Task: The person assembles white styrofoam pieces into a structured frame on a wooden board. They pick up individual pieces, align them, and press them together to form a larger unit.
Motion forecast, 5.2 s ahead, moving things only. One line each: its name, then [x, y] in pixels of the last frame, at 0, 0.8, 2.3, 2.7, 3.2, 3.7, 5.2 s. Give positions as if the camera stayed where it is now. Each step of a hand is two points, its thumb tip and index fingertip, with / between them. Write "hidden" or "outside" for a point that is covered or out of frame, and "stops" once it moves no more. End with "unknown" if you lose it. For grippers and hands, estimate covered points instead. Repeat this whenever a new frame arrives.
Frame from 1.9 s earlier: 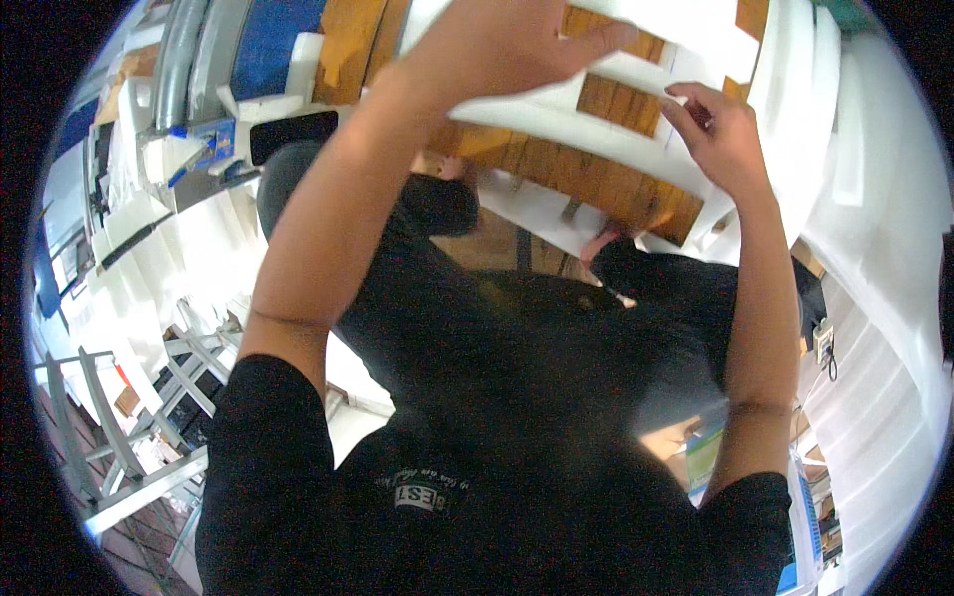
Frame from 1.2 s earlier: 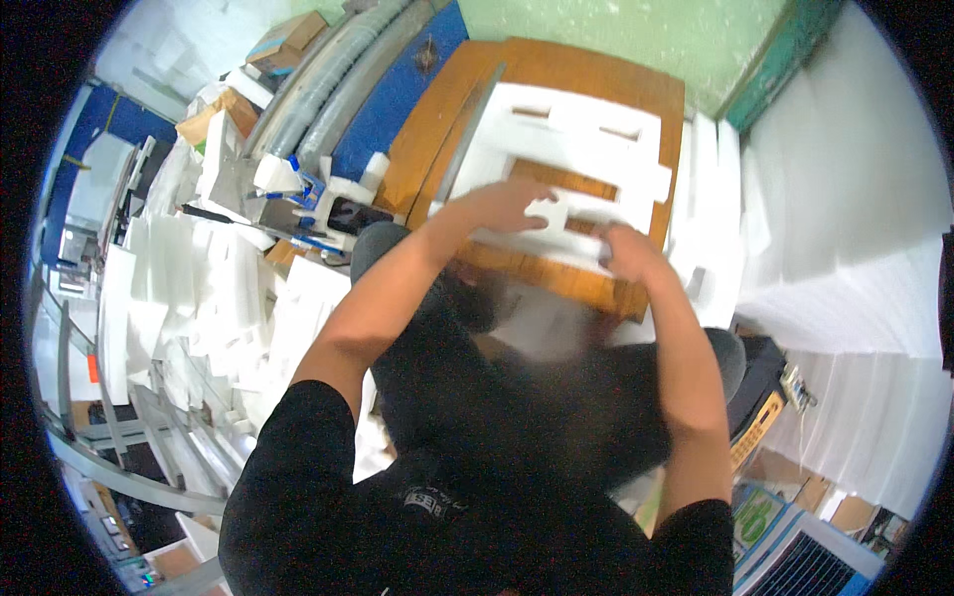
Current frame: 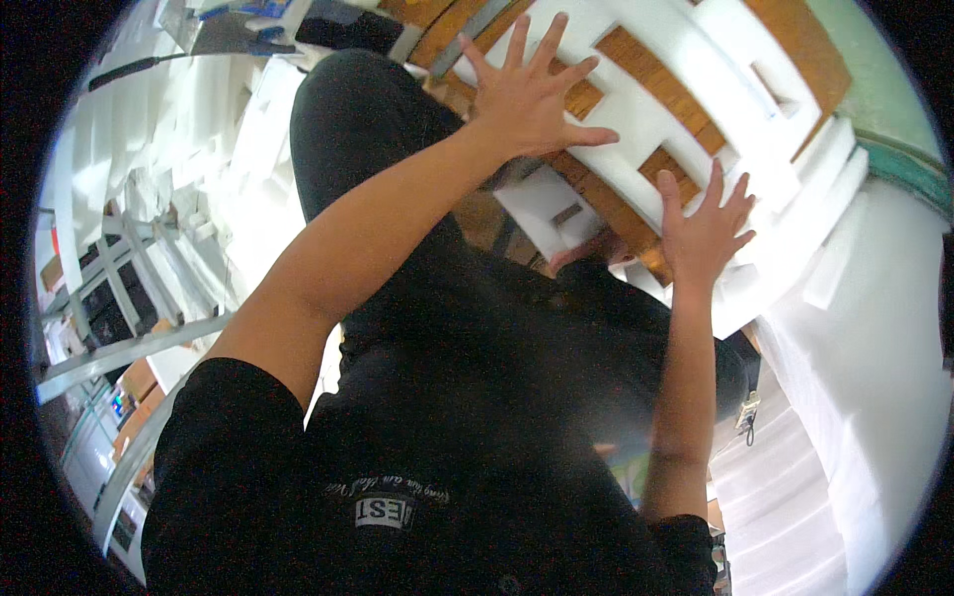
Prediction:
white foam frame with cutouts: [656, 104] [679, 115] [682, 79] [674, 62] [669, 78] [669, 78] [646, 88]
long white foam strip: hidden [864, 201] [926, 213] [767, 18] hidden hidden hidden
left hand: [604, 139]/[594, 60] [583, 143]/[596, 104] [671, 165]/[675, 98] [702, 106]/[685, 67] outside outside [692, 173]/[698, 170]
right hand: [658, 177]/[721, 164] [834, 231]/[856, 252] [870, 243]/[855, 206] [721, 156]/[776, 130] outside outside unknown

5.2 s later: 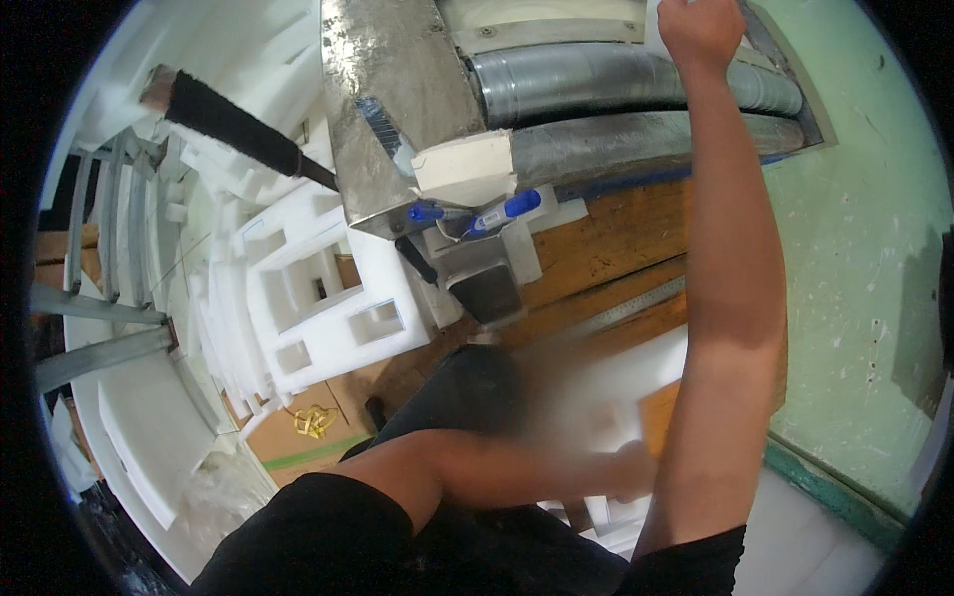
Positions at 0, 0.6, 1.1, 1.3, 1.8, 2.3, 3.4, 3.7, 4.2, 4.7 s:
white foam frame with cutouts: [634, 410] [673, 426] [660, 437] [645, 434] [666, 477] [675, 439] [668, 457] stops
long white foam strip: [656, 22] [774, 199] [779, 200] [795, 312] [731, 475] [734, 462] [641, 440] stops
left hand: [629, 475]/[634, 473] [612, 493]/[620, 488] [587, 474]/[610, 462] [583, 459]/[606, 448] [508, 486]/[546, 465] [599, 428]/[627, 407] [641, 388]/[640, 343] [641, 385]/[638, 341] [645, 376]/[645, 334] [646, 388]/[649, 339]
right hand: outside [787, 336]/[814, 286] [806, 307]/[797, 247] [788, 444]/[778, 372] [679, 539]/[702, 505] [665, 521]/[684, 504] [640, 510]/[661, 495] [640, 509]/[661, 493] [640, 511]/[660, 496] [637, 508]/[649, 489]

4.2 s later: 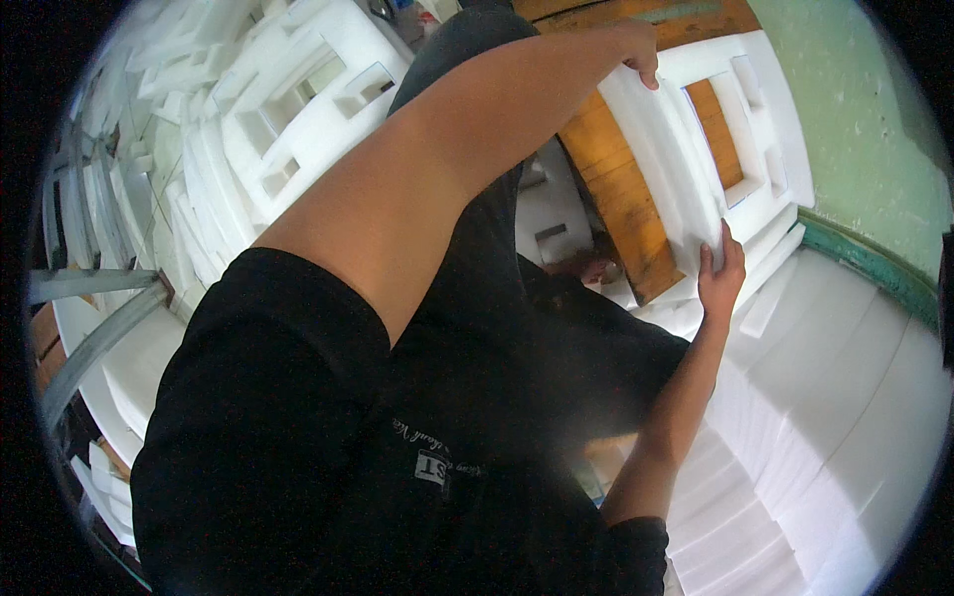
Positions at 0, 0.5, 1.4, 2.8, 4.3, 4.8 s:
long white foam strip: [680, 153] [677, 154] [682, 171] [687, 183] [688, 172] hidden
left hand: [654, 92]/[638, 62] [658, 93]/[642, 58] [662, 107]/[651, 66] [683, 120]/[679, 75] unknown
right hand: [707, 246]/[723, 219] [702, 246]/[708, 211] [700, 241]/[708, 210] [704, 250]/[723, 235] [716, 192]/[740, 213] unknown

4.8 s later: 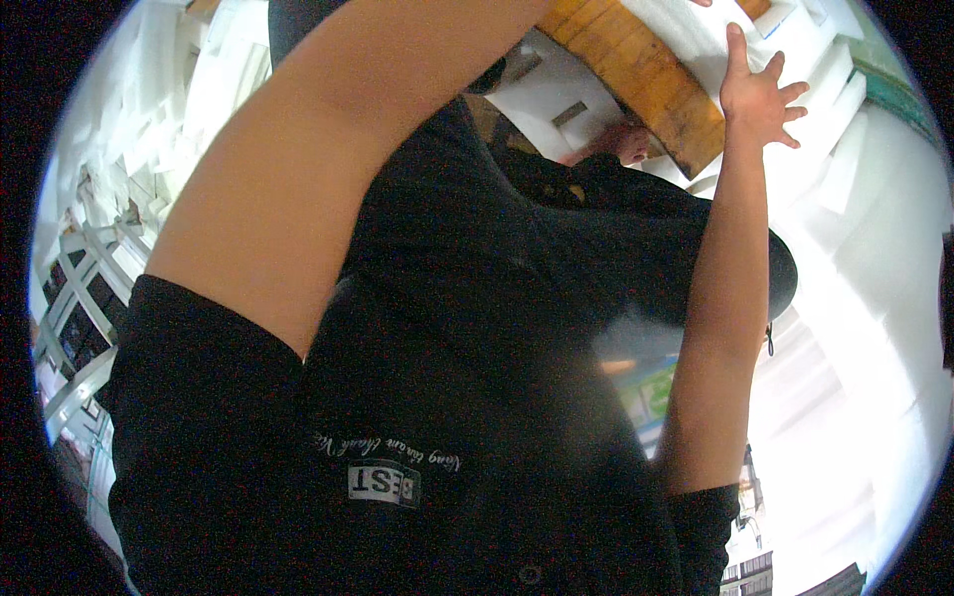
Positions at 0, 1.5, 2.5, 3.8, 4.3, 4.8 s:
long white foam strip: hidden [690, 19] [674, 20] stops

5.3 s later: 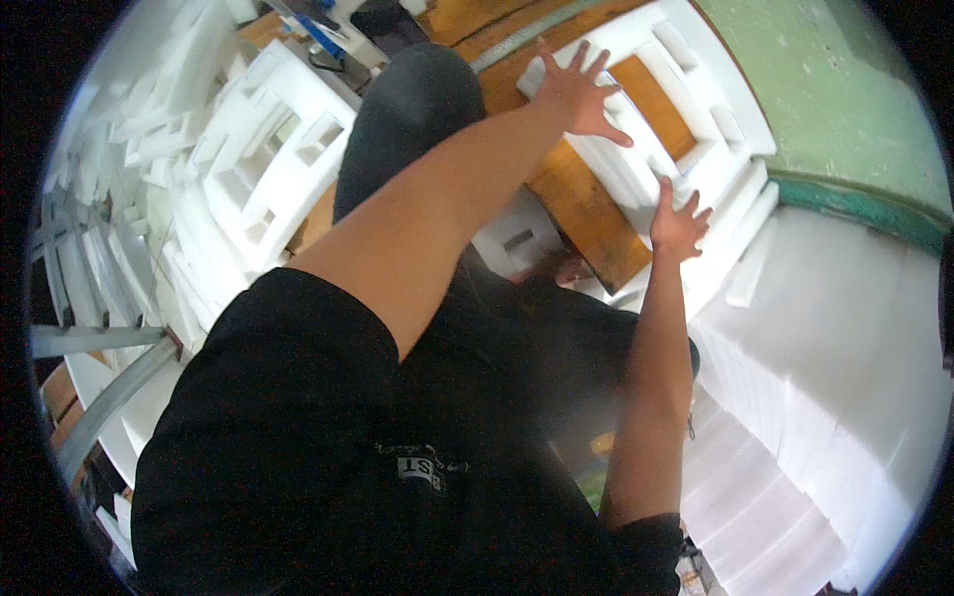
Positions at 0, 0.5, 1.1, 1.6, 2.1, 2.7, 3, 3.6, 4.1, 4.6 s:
white foam frame with cutouts: [656, 112] [656, 112] [678, 119] [724, 105] [792, 155] [803, 187] [683, 127] [650, 116] [628, 114] [628, 122]
long white foam strip: [614, 161] [618, 162] [607, 160] [623, 138] [597, 56] [664, 77] [622, 35] [594, 32] [573, 29] [579, 27]
right hand: [661, 179]/[698, 195] [679, 184]/[696, 189] [691, 174]/[679, 181] [737, 155]/[730, 157] [752, 257]/[769, 240] [724, 251]/[727, 222] [597, 182]/[594, 181] [680, 191]/[717, 196] [713, 140]/[746, 138] [709, 126]/[743, 135]

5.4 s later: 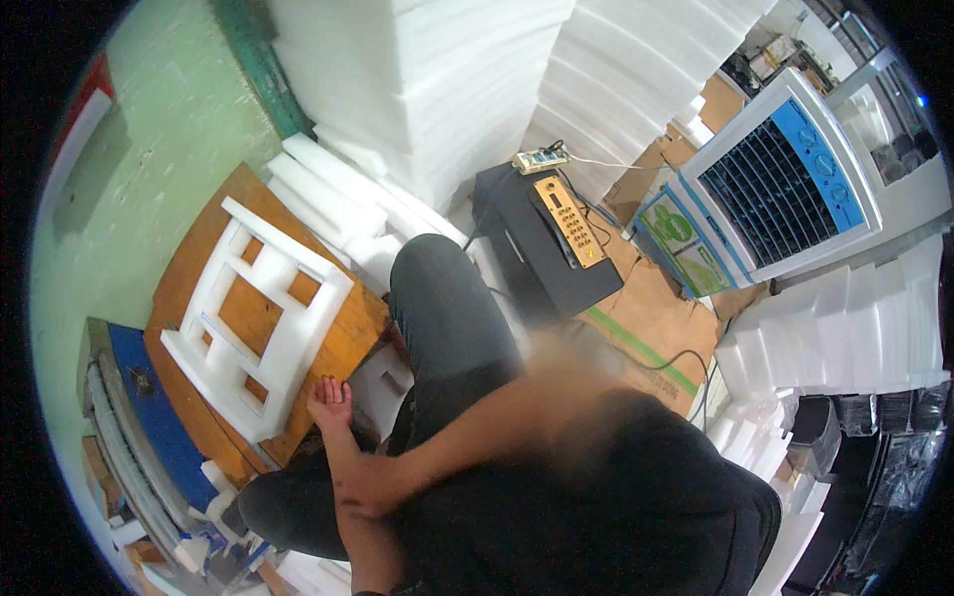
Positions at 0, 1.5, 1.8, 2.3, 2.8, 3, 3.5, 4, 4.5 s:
left hand: [317, 379]/[324, 374] [316, 375]/[325, 363] [309, 386]/[318, 368] [322, 388]/[329, 382] [321, 390]/[329, 388] [325, 388]/[331, 386] [340, 369]/[343, 363] [293, 428]/[280, 422] [310, 509]/[290, 507]
right hand: [358, 504]/[352, 489] [334, 455]/[338, 435] [360, 497]/[361, 474] [347, 482]/[343, 439] [333, 478]/[329, 430] [321, 458]/[315, 415] [352, 462]/[327, 442] [381, 220]/[393, 207] [385, 270]/[394, 283]

